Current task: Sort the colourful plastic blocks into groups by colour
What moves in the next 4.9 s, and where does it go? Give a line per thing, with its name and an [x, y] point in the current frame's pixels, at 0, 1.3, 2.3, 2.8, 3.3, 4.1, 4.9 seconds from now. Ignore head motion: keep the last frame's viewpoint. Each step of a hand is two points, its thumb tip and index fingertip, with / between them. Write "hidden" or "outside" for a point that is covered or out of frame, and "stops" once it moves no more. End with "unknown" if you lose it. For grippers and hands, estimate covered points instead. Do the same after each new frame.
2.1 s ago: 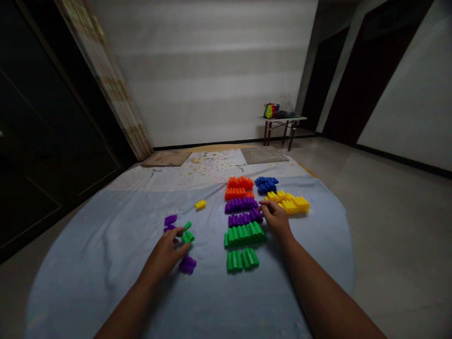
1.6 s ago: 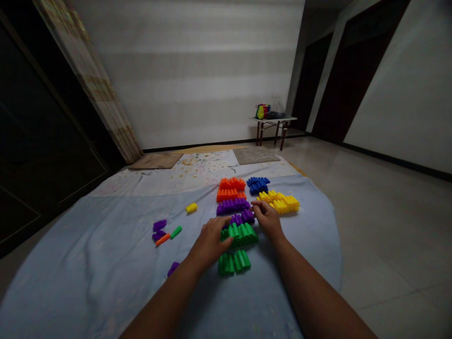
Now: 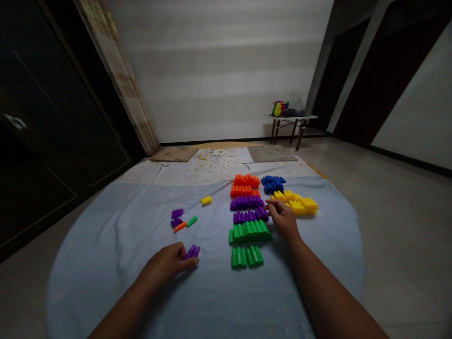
purple block: [192, 253] [235, 197] hidden hidden hidden hidden hidden
purple block: [177, 213] [177, 213] [177, 213] [177, 213] [176, 213] [174, 206] [238, 195]
left hand: [197, 257]/[184, 261] [234, 204]/[231, 196] [249, 198]/[244, 190] [180, 205]/[182, 203] [178, 213]/[174, 209] [179, 210]/[177, 205] [241, 201]/[242, 195]

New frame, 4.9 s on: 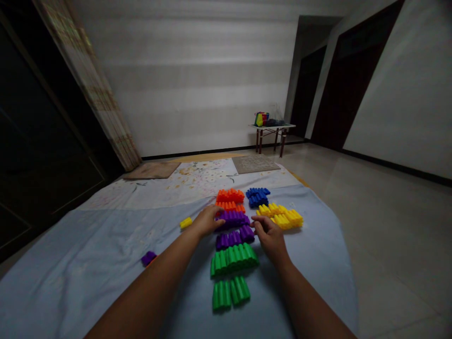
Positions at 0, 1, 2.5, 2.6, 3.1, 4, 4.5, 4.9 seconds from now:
purple block: [148, 258] [148, 258] [159, 242] [180, 232] [225, 215] hidden hidden hidden
left hand: [224, 222]/[226, 214] [141, 262]/[148, 250] [163, 248]/[160, 235] [182, 238]/[180, 225] [228, 218]/[228, 204] [152, 251]/[154, 247] [161, 265]/[163, 254] [159, 266]/[163, 254]

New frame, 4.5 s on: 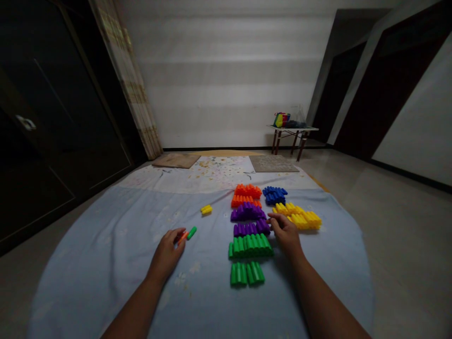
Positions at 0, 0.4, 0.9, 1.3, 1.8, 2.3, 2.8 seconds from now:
yellow double block: [206, 210] [206, 210] [206, 210] [207, 209] [209, 226] stops
left hand: [186, 239]/[187, 230] [184, 240]/[187, 231] [189, 239]/[188, 230] [207, 213]/[207, 207] [209, 222]/[213, 222] [208, 221]/[204, 216] [174, 226]/[179, 225]
right hand: [270, 218]/[268, 216] [271, 220]/[268, 217] [273, 219]/[271, 216] [271, 219]/[269, 216] [270, 218]/[267, 217] [269, 220]/[266, 218] [249, 219]/[244, 216]

